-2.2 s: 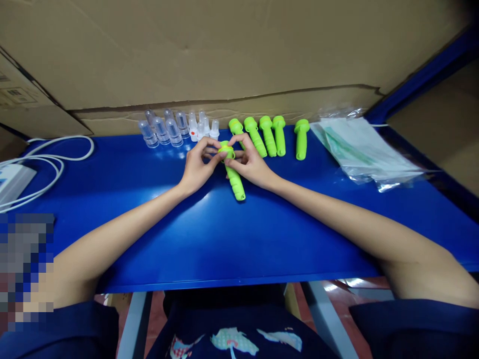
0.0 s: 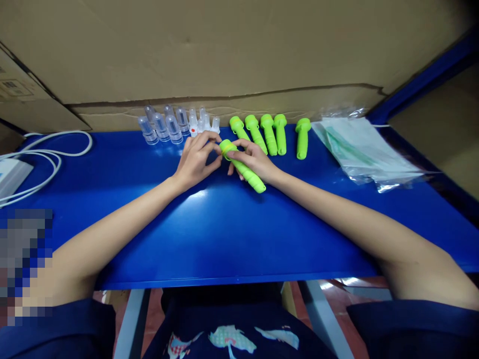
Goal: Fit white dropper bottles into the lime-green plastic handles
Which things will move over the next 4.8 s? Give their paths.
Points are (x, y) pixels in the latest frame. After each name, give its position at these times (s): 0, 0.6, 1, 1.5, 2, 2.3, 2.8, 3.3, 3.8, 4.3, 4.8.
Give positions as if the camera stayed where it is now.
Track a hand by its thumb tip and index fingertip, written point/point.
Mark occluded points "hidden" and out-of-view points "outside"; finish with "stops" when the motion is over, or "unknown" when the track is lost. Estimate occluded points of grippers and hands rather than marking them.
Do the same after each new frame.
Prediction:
left hand: (219, 156)/(219, 154) (221, 148)/(219, 149) (220, 150)/(223, 147) (221, 158)/(221, 158) (218, 149)/(217, 150) (223, 152)/(228, 150) (224, 145)/(223, 143) (229, 150)/(225, 159) stops
right hand: (222, 153)/(227, 150) (226, 145)/(224, 151) (231, 143)/(227, 152) (231, 144)/(229, 157) (229, 140)/(230, 153) (233, 138)/(233, 148) (229, 139)/(224, 155) (226, 148)/(226, 164) (227, 145)/(227, 163) (224, 148)/(225, 158) (225, 150)/(225, 157)

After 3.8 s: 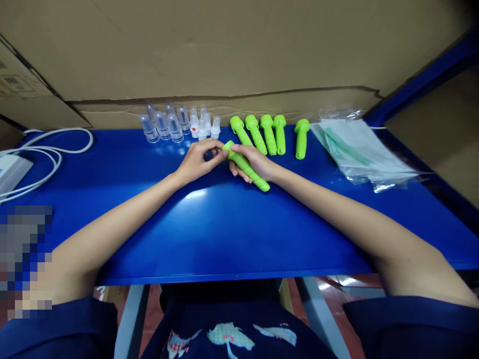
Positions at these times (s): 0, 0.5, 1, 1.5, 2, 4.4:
lime-green plastic handle: (246, 167) (246, 166) (246, 167) (245, 167) (245, 166) (309, 131)
lime-green plastic handle: (302, 139) (302, 139) (302, 139) (302, 139) (302, 139) (292, 139)
left hand: (231, 152)/(227, 155) (229, 150)/(228, 155) (227, 151)/(227, 155) (223, 156)/(225, 154) (226, 152)/(228, 153) (220, 156)/(230, 153)
right hand: (227, 144)/(227, 161) (224, 146)/(225, 157) (225, 149)/(226, 156) (223, 148)/(226, 157) (227, 147)/(228, 159) (288, 128)/(293, 133)

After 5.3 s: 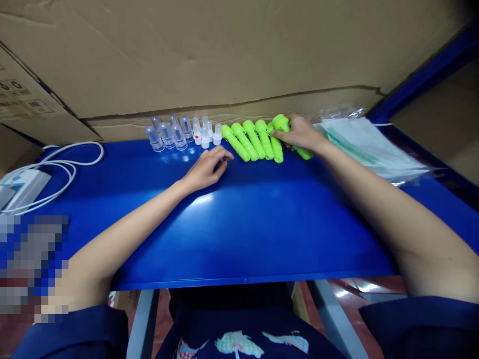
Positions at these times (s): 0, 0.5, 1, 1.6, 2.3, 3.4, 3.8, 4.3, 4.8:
lime-green plastic handle: (292, 138) (294, 135) (300, 130) (283, 135) (255, 144) (251, 152) (259, 140) (309, 150) (319, 145)
white dropper bottle: (205, 138) (205, 138) (206, 138) (210, 138) (221, 142) (221, 147) (237, 118) (291, 132) (305, 121)
left hand: (224, 163)/(233, 162) (216, 149)/(216, 130) (215, 150)/(209, 126) (207, 138)/(205, 136) (214, 145)/(216, 136) (221, 152)/(219, 137) (214, 148)/(215, 130) (218, 152)/(223, 143) (220, 152)/(226, 151)
right hand: (271, 135)/(278, 130) (270, 129)/(278, 125) (278, 120)/(289, 118) unknown

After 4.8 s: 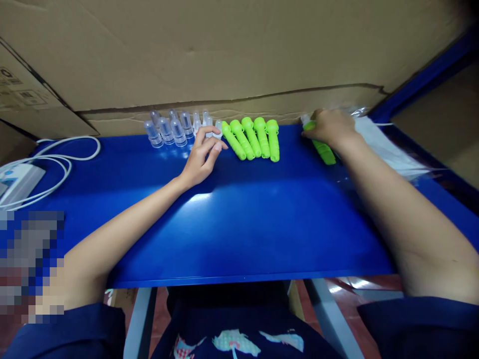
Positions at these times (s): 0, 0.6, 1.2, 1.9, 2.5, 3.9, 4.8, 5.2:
lime-green plastic handle: (273, 141) (273, 141) (274, 143) (282, 143) (276, 137) (245, 154) stops
white dropper bottle: (218, 129) (218, 129) (218, 129) (213, 138) (210, 129) (219, 143) stops
left hand: (220, 149)/(226, 149) (220, 149)/(223, 143) (218, 141)/(222, 118) (214, 140)/(215, 133) (205, 132)/(208, 125) (222, 146)/(217, 142) (223, 148)/(220, 144) (222, 147)/(223, 137)
right hand: (303, 133)/(313, 122) (291, 119)/(302, 103) (265, 135)/(264, 123) (267, 141)/(274, 123) (263, 134)/(261, 111) (239, 163)/(230, 143) (238, 162)/(230, 145) (238, 164)/(222, 147)

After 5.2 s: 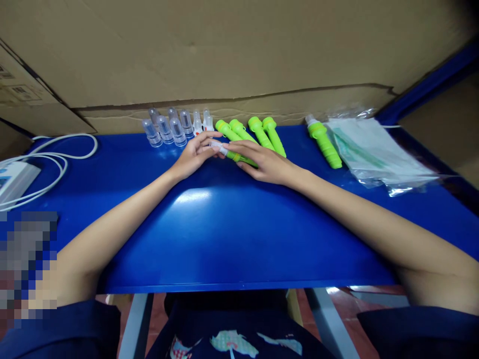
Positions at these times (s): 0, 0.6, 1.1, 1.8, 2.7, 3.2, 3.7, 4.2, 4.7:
lime-green plastic handle: (244, 159) (262, 136) (301, 150) (305, 146) stops
lime-green plastic handle: (275, 137) (275, 137) (275, 137) (275, 137) (282, 143) (245, 140) (244, 146) (241, 150) (245, 157)
white dropper bottle: (218, 147) (245, 109) (288, 125) hidden (295, 120) stops
white dropper bottle: hidden hidden hidden hidden (204, 139) (213, 132) (216, 141) (213, 138) (222, 148)
left hand: (223, 148)/(224, 137) (213, 133)/(220, 135) (213, 131)/(221, 137) (216, 139)/(215, 127) (213, 144)/(215, 132) (215, 131)/(208, 121) (222, 142)/(214, 134) (217, 143)/(214, 132) (230, 158)/(235, 141)
right hand: (239, 165)/(222, 147) (259, 139)/(249, 117) (294, 141)/(292, 130) (276, 126)/(274, 122) (271, 139)/(275, 126) (253, 146)/(235, 132) (248, 152)/(232, 138) (244, 158)/(224, 148) (238, 165)/(228, 153)

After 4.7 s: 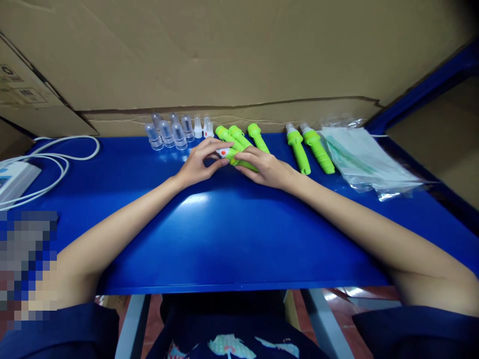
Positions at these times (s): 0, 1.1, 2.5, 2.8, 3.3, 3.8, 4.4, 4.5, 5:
lime-green plastic handle: (244, 162) (244, 165) (243, 165) (244, 165) (243, 164) (245, 155) (284, 151) stops
white dropper bottle: (222, 153) (224, 155) (222, 153) (222, 154) (221, 152) (225, 141) (272, 122) (272, 124) (277, 128)
left hand: (229, 162)/(235, 146) (231, 161)/(231, 152) (231, 159)/(230, 151) (231, 160)/(230, 151) (230, 163)/(232, 137) (214, 148)/(215, 120) (214, 144)/(220, 136) (215, 144)/(221, 137) (218, 146)/(224, 143)
right hand: (238, 169)/(227, 157) (230, 174)/(221, 159) (230, 173)/(234, 160) (229, 173)/(237, 158) (229, 172)/(235, 154) (234, 162)/(228, 142) (264, 134)/(275, 128) (265, 137)/(276, 132) (265, 136)/(277, 135)

